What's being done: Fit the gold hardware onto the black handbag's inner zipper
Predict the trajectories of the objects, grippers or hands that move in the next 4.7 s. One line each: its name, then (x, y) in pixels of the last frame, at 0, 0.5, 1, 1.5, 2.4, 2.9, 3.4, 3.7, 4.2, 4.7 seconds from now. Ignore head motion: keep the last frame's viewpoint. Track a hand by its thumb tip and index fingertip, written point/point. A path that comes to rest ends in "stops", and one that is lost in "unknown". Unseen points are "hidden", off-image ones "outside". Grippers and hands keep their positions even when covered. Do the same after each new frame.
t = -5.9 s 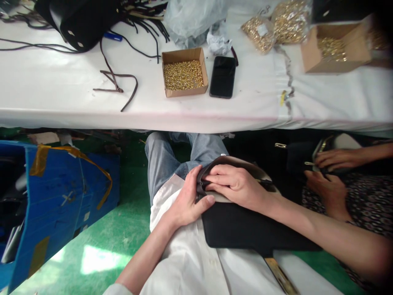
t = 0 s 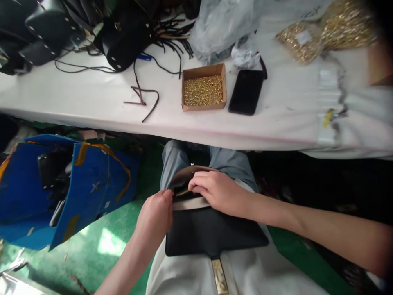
black flap handbag: (210, 217) (213, 217) (212, 215) (211, 218) (207, 219) (205, 221) (207, 219) (207, 219) (211, 220) (196, 224)
left hand: (170, 198)/(173, 202) (172, 198)/(172, 181) (176, 196)/(171, 183) (176, 199)/(172, 188) (175, 204)/(172, 191) (175, 204)/(171, 192) (176, 205)/(172, 192) (176, 206)/(172, 191) (176, 211)/(173, 192) (165, 198)/(169, 196)
right hand: (197, 186)/(193, 190) (181, 190)/(179, 193) (182, 191)/(182, 191) (179, 194)/(179, 194) (179, 198)/(184, 198) (175, 203)/(182, 199) (179, 204)/(181, 200) (180, 203)/(181, 204) (186, 204)/(186, 206) (171, 197)/(174, 200)

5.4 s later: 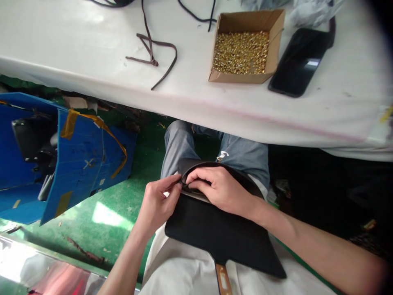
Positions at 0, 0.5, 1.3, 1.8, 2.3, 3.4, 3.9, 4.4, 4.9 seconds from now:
black flap handbag: (218, 216) (212, 215) (207, 213) (208, 214) (205, 213) (212, 211) (215, 212) (205, 213) (212, 216)
small gold hardware piece: hidden (190, 185) (196, 181) (198, 180) (194, 178) hidden (220, 190) (210, 189) (215, 191)
left hand: (180, 186)/(183, 180) (186, 190)/(194, 182) (185, 191)/(192, 184) (188, 191)/(195, 183) (187, 192)/(193, 180) (201, 189)/(213, 186) (204, 187)/(217, 173) (206, 183)/(218, 175) (206, 186)/(218, 184)
right hand: (191, 183)/(188, 186) (195, 185)/(191, 177) (203, 180)/(201, 175) (203, 177)/(200, 175) (199, 182)/(194, 174) (211, 185)/(205, 168) (216, 179)/(209, 162) unknown

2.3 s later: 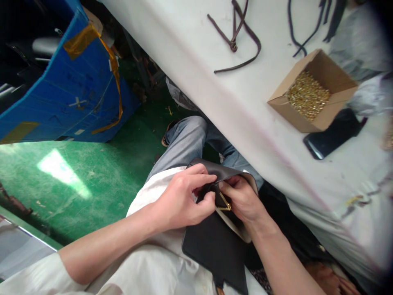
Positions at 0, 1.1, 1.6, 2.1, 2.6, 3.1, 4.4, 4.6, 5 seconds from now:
black flap handbag: (218, 221) (230, 224) (231, 226) (233, 226) (232, 230) (227, 225) (217, 209) (218, 210) (220, 209)
small gold hardware piece: (217, 184) hidden (244, 208) (245, 205) (243, 208) hidden hidden hidden hidden
left hand: (212, 196)/(221, 186) (242, 202)/(251, 204) (241, 201)/(259, 193) (244, 198)/(262, 196) (243, 201)/(261, 206) (244, 193)/(256, 198) (203, 180)/(199, 174) (195, 190)/(196, 178) (201, 187)/(203, 181)
right hand: (214, 187)/(211, 178) (232, 198)/(222, 177) (234, 194)/(230, 174) unknown

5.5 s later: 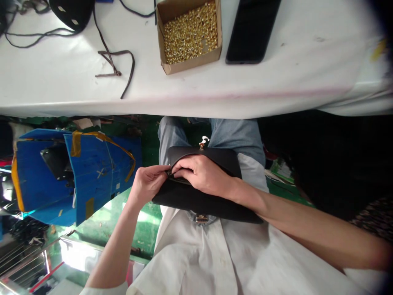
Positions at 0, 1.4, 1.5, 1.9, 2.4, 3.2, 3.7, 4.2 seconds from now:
black flap handbag: (204, 187) (209, 199) (210, 200) (208, 200) (208, 205) (211, 206) (211, 203) (213, 202)
small gold hardware piece: hidden (178, 169) (179, 169) (178, 169) (180, 170) (183, 170) (187, 164) (188, 162)
left hand: (167, 174)/(170, 169) (176, 170)/(181, 168) (176, 170)/(181, 168) (176, 171)/(182, 171) (175, 173)/(182, 174) (180, 177)/(190, 163) (186, 175)/(192, 163) (190, 174)/(194, 168)
right hand: (176, 174)/(173, 176) (188, 170)/(185, 170) (188, 169)/(185, 170) (188, 169)/(187, 170) (187, 167)/(186, 169) (194, 172)/(191, 169) (196, 169)/(193, 162) (195, 168)/(194, 161)

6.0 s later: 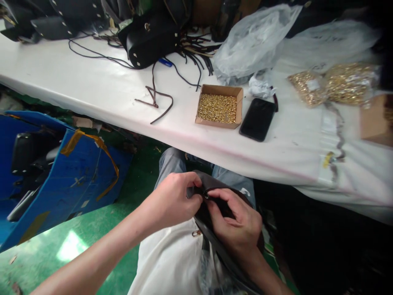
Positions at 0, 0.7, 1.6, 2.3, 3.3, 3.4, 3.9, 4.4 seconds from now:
black flap handbag: (226, 228) (218, 233) (210, 223) (211, 218) (208, 221) (208, 221) (206, 224) (208, 218)
left hand: (198, 199)/(203, 196) (183, 200)/(181, 198) (170, 198)/(165, 195) (172, 199)/(170, 199) (170, 206)/(167, 206) (169, 205)/(166, 206) (168, 206)/(164, 206) (170, 204)/(166, 203)
right hand: (213, 199)/(211, 195) (197, 201)/(188, 194) (184, 198)/(181, 192) (185, 199)/(184, 191) (185, 204)/(181, 196) (185, 204)/(181, 196) (184, 207)/(181, 200) (183, 204)/(177, 195)

